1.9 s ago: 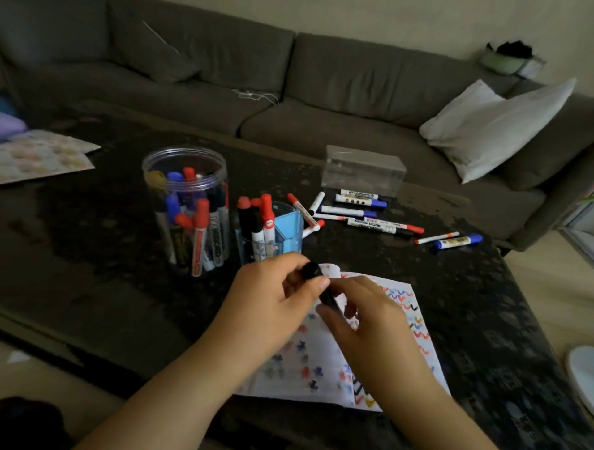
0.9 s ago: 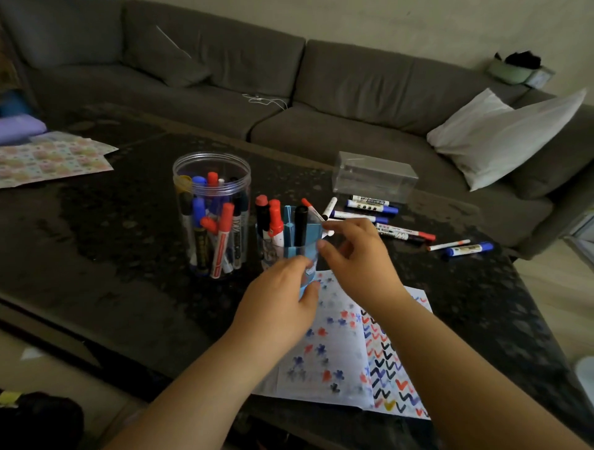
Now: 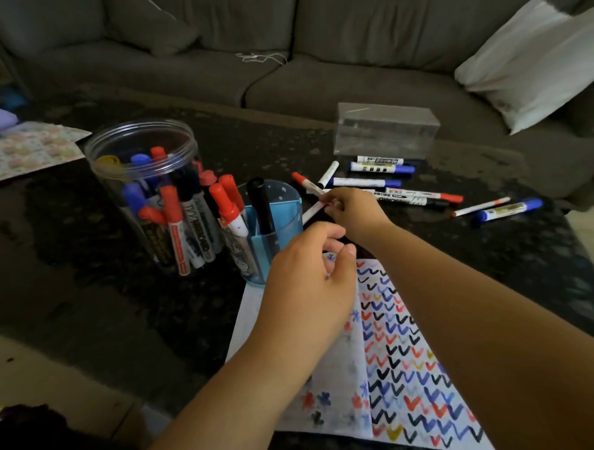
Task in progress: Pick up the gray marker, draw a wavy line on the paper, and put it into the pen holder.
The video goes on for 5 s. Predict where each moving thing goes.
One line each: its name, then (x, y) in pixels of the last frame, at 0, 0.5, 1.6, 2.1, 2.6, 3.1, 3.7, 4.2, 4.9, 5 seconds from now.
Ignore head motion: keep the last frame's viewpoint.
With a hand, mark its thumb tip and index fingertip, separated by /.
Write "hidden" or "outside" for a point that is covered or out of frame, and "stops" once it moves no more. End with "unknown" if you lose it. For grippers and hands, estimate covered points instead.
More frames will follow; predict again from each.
red marker with red-striped barrel: (314, 188) (392, 261) (539, 419) outside outside outside outside outside (537, 362) (496, 334)
left hand: (352, 237)/(354, 220) (366, 253)/(383, 259) (477, 315)/(509, 344) (448, 357)/(447, 352) (438, 416)/(450, 394) (435, 412)/(444, 392) (438, 412)/(447, 393) (453, 361)/(465, 347) (447, 355)/(461, 382) (430, 331)/(439, 344)
right hand: (327, 204)/(320, 197) (424, 305)/(410, 295) (479, 378)/(495, 429) (545, 403)/(513, 382) (537, 406)/(497, 444) (470, 438)/outside (480, 429)/outside (581, 362)/(589, 402) (472, 311)/(510, 376) (470, 315)/(447, 356)

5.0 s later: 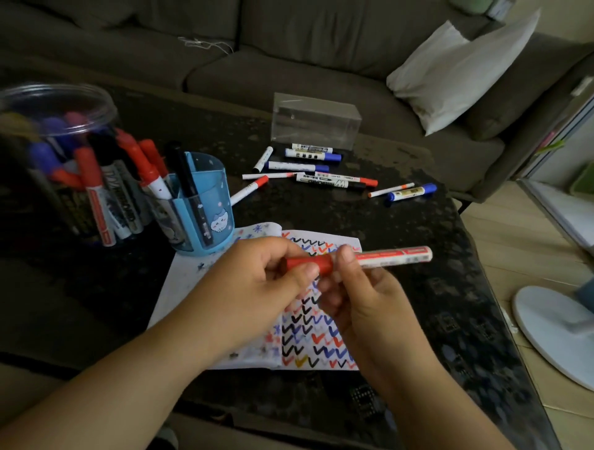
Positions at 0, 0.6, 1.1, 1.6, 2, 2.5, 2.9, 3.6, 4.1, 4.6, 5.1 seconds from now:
red marker with red-striped barrel: (360, 261) (266, 173) (206, 182) (199, 188) stops
red marker with white barrel: (246, 192) (246, 192) (246, 192) (246, 192) (246, 192) (322, 182) (378, 315) (384, 336) (374, 328) (365, 305) (422, 352)
left hand: (316, 265)/(323, 274) (204, 232)/(196, 196) (164, 253)/(179, 204) (243, 214)/(247, 202) (266, 201)/(268, 186) (277, 211)/(281, 200) (344, 252)/(351, 250) (362, 260)/(384, 272) (354, 257)/(371, 267) (332, 241)/(352, 255) (339, 292)/(340, 288)
right hand: (340, 246)/(324, 279) (245, 169)/(241, 167) (189, 170)/(194, 160) (282, 199)/(279, 185) (262, 184)/(251, 172) (317, 174)/(320, 164) (367, 268)/(343, 281) (372, 274)/(345, 302) (355, 274)/(345, 309) (346, 279)/(346, 317) (405, 309)/(389, 294)

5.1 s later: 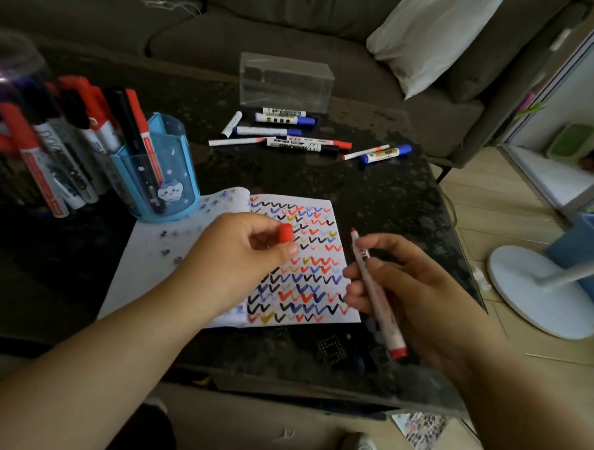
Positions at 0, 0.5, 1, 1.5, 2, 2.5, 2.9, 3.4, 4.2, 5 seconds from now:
red marker with white barrel: (378, 295) (411, 305) (390, 315) (394, 307) (411, 227) (370, 212) (316, 208) (247, 194) (130, 95) (139, 166)
blue pen holder with cat picture: (154, 169) (154, 169) (154, 169) (154, 169) (154, 169) (154, 169) (154, 169) (154, 169) (172, 174) (160, 178)
left hand: (301, 247)/(301, 242) (319, 300)/(323, 289) (316, 302)/(319, 291) (317, 301)/(321, 291) (289, 227)/(302, 224) (281, 233)/(296, 225) (263, 223)/(272, 236) (215, 192)/(221, 205) (138, 205)/(131, 166) (324, 173)/(324, 153)
right hand: (366, 259)/(349, 244) (362, 271)/(351, 305) (328, 311)/(338, 317) (334, 303)/(345, 314) (372, 209)/(372, 229) (329, 199)/(336, 222) (293, 194)/(288, 222) (261, 198)/(268, 236) (138, 83)/(138, 73) (376, 181)/(375, 171)

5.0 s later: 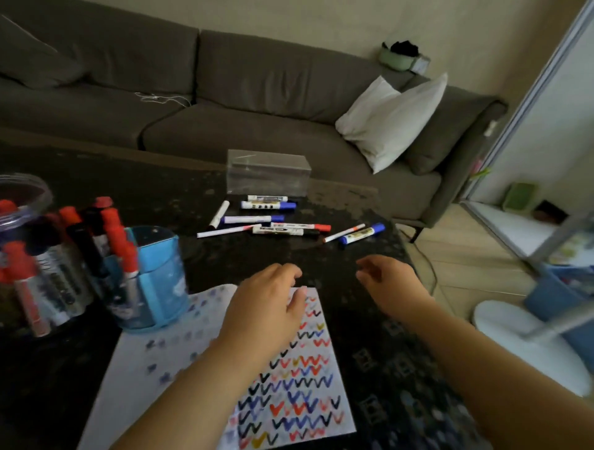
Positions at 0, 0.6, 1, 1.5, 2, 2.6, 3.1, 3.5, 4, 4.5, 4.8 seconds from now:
thin white pen with orange band: (344, 233) (344, 233) (339, 236) (326, 232) (342, 316) (306, 336) (383, 420) (405, 399) (395, 409) (396, 406) (406, 390)
left hand: (308, 278)/(307, 256) (336, 229)/(334, 220) (329, 231)/(328, 221) (318, 232)/(314, 231) (311, 291)/(315, 301) (300, 313)/(326, 324) (304, 352)/(309, 357) (316, 400)/(323, 399) (319, 405)/(323, 392) (319, 402)/(325, 390) (321, 398)/(328, 396)
right hand: (356, 271)/(354, 260) (365, 230)/(348, 218) (355, 229)/(344, 226) (343, 219)/(336, 220) (336, 293)/(311, 301) (299, 329)/(286, 366) (356, 376)/(343, 362) (355, 398)/(350, 410) (337, 422)/(344, 429) (340, 425)/(349, 434) (352, 396)/(359, 406)

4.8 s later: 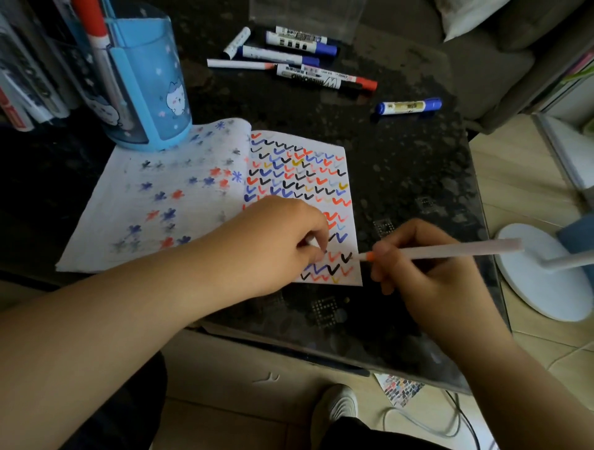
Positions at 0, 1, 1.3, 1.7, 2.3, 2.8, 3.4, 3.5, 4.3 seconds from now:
thin white pen with orange band: (438, 251) (390, 173) (346, 147) (219, 119) outside (150, 59) stops
blue marker with yellow label: (409, 107) (409, 107) (409, 107) (409, 107) (409, 107) (409, 107) (409, 107) (409, 107) (368, 152)
blue pen holder with cat picture: (135, 84) (135, 84) (135, 84) (135, 84) (156, 88) (139, 88) stops
left hand: (331, 247)/(340, 247) (303, 171)/(316, 186) (272, 139)/(282, 161) (152, 93)/(152, 110) (85, 65)/(89, 47) (186, 108)/(191, 111) (398, 94)/(403, 82) (390, 96)/(395, 86) (321, 141)/(330, 137)
right hand: (370, 246)/(375, 258) (328, 161)/(321, 177) (290, 128)/(263, 144) (189, 131)/(168, 79) outside (239, 74)/(238, 47) (435, 111)/(436, 74) (426, 114)/(420, 78) (375, 131)/(363, 123)

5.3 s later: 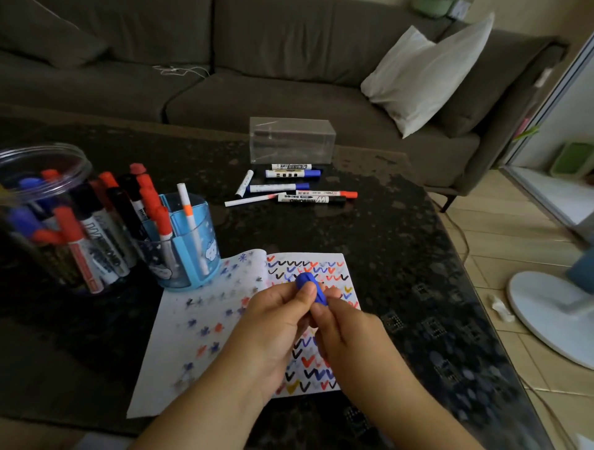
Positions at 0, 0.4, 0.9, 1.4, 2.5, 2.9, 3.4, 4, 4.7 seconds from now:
blue marker with yellow label: (321, 306) (353, 347) outside (435, 359) (437, 392) (440, 388) (441, 377) (405, 378) (299, 323)
left hand: (316, 285)/(335, 290) (322, 279)/(352, 291) (276, 269)/(291, 277) (332, 365)/(327, 343) (358, 367)/(344, 356) (354, 358)/(344, 351) (334, 351)/(343, 339) (360, 415)/(355, 409) (271, 323)/(278, 306)
right hand: (311, 295)/(312, 319) (337, 285)/(315, 319) (372, 382)/(369, 432) (399, 362)/(385, 339) (378, 369)/(398, 389) (388, 363)/(406, 384) (397, 341)/(396, 363) (378, 350)/(400, 380) (338, 322)/(368, 276)

